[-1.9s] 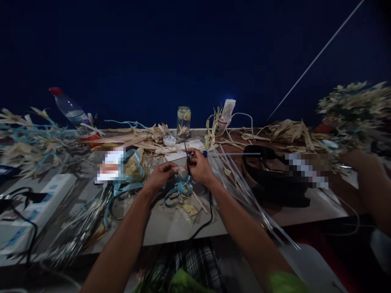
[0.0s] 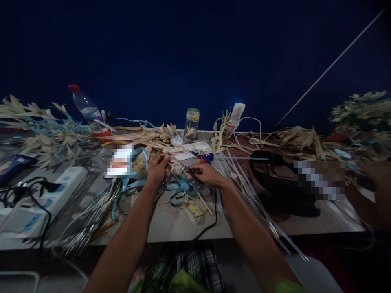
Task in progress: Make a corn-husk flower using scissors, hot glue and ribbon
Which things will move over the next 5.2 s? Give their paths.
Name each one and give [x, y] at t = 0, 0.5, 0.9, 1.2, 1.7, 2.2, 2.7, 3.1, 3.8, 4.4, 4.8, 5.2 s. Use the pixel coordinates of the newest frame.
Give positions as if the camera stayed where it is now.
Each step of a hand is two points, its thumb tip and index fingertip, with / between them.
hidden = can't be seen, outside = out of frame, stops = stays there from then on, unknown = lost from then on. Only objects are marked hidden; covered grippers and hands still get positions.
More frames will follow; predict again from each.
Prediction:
black-handled scissors: [188, 169] [194, 168] [193, 171] [194, 171] [193, 172] [193, 172] [195, 168] [193, 161] [190, 167] [183, 168] [180, 167] [180, 167]
right hand: [188, 178]/[185, 175] [193, 175]/[191, 173] [199, 179]/[195, 178] [199, 179]/[196, 180] [198, 180]/[196, 180] [199, 182]/[196, 181] [197, 178]/[195, 175] [193, 172]/[192, 163] [195, 172]/[195, 167] [187, 171]/[188, 168] [185, 165]/[185, 160] [178, 158]/[179, 158]

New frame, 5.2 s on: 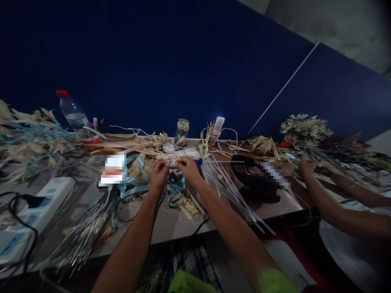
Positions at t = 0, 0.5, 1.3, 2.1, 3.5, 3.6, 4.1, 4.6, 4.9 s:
small corn-husk piece: [172, 165] [174, 164] [191, 160] [193, 160] [173, 171] [171, 171] [172, 168] stops
left hand: [170, 164]/[167, 165] [175, 165]/[171, 167] [162, 162]/[160, 162] [168, 173]/[167, 175] [169, 163]/[165, 163] [164, 163]/[160, 160] [166, 164]/[165, 162] [168, 163]/[168, 165] [167, 164]/[169, 168]
right hand: [176, 163]/[176, 163] [178, 162]/[177, 165] [194, 157]/[194, 165] [197, 157]/[197, 164] [176, 171]/[179, 178] [177, 171]/[178, 177] stops

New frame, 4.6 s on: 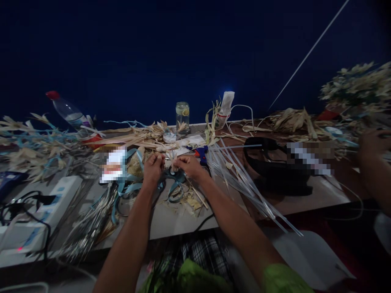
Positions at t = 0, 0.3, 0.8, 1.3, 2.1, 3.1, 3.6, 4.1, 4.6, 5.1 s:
left hand: [163, 156]/[164, 158] [162, 157]/[165, 161] [171, 158]/[171, 159] [167, 156]/[167, 160] [166, 161]/[165, 154] [170, 161]/[170, 162] [166, 160]/[167, 162] [168, 164]/[169, 165] [165, 163]/[167, 164] [163, 163]/[163, 157]
right hand: [173, 162]/[174, 168] [173, 162]/[174, 168] [173, 162]/[174, 168] [177, 157]/[178, 162] [179, 155]/[181, 162] [181, 155]/[181, 152] [171, 189]/[165, 193] [164, 209]/[168, 206] [172, 184]/[167, 181] [185, 162]/[183, 163]

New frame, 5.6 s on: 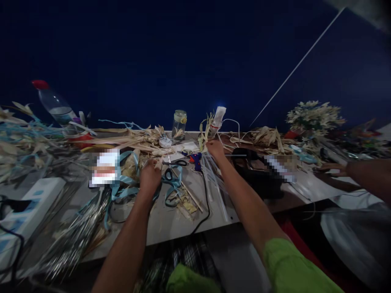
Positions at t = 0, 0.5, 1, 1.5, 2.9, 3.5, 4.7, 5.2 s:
pale green corn husk: [203, 140] [201, 139] [204, 137] [198, 139] hidden [188, 148] stops
left hand: [157, 168]/[156, 162] [156, 168]/[156, 163] [158, 165]/[158, 163] [159, 160]/[160, 159] [158, 164]/[162, 160] [159, 162]/[163, 159] [162, 162]/[165, 162] [162, 162]/[165, 162]
right hand: [207, 143]/[206, 146] [201, 145]/[204, 145] [204, 132]/[203, 135] [203, 130]/[203, 134] unknown

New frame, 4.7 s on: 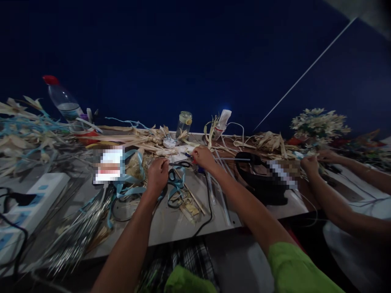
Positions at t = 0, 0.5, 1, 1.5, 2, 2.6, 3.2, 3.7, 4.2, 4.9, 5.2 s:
small corn-husk piece: [166, 163] [166, 162] [167, 163] [167, 163] [167, 164] [168, 163] [175, 163] [176, 162] [178, 162] [175, 163] [170, 165]
left hand: [167, 162]/[169, 162] [167, 162]/[169, 163] [167, 162]/[169, 162] [167, 162]/[170, 163] [168, 163]/[170, 163] [170, 162]/[171, 162] [173, 162]/[171, 164] [174, 162]/[173, 166] [176, 162]/[174, 167] [170, 159]/[168, 162] [171, 159]/[167, 163]
right hand: [193, 154]/[193, 154] [197, 151]/[196, 152] [211, 141]/[207, 147] [194, 152]/[191, 151] [189, 155]/[188, 154] [203, 140]/[206, 141] [184, 159]/[183, 162] [178, 168]/[177, 159] [184, 162]/[184, 172] [182, 162]/[181, 175] [170, 178]/[170, 168]

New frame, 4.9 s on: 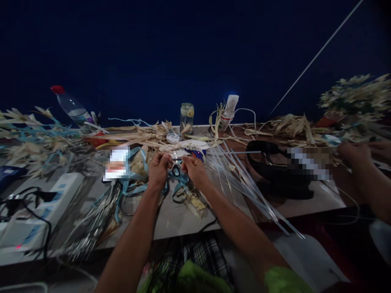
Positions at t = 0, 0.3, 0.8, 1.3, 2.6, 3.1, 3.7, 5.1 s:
left hand: [169, 154]/[168, 157] [169, 153]/[167, 158] [174, 156]/[171, 160] [175, 156]/[172, 159] [179, 158]/[176, 161] [180, 159]/[177, 161] [180, 159]/[175, 160] [177, 157]/[177, 161]
right hand: [181, 156]/[182, 169] [171, 173]/[170, 163] [174, 168]/[170, 168] [182, 157]/[184, 164] [182, 158]/[182, 162] [184, 155]/[188, 165] [184, 155]/[182, 153] [182, 159]/[181, 162]

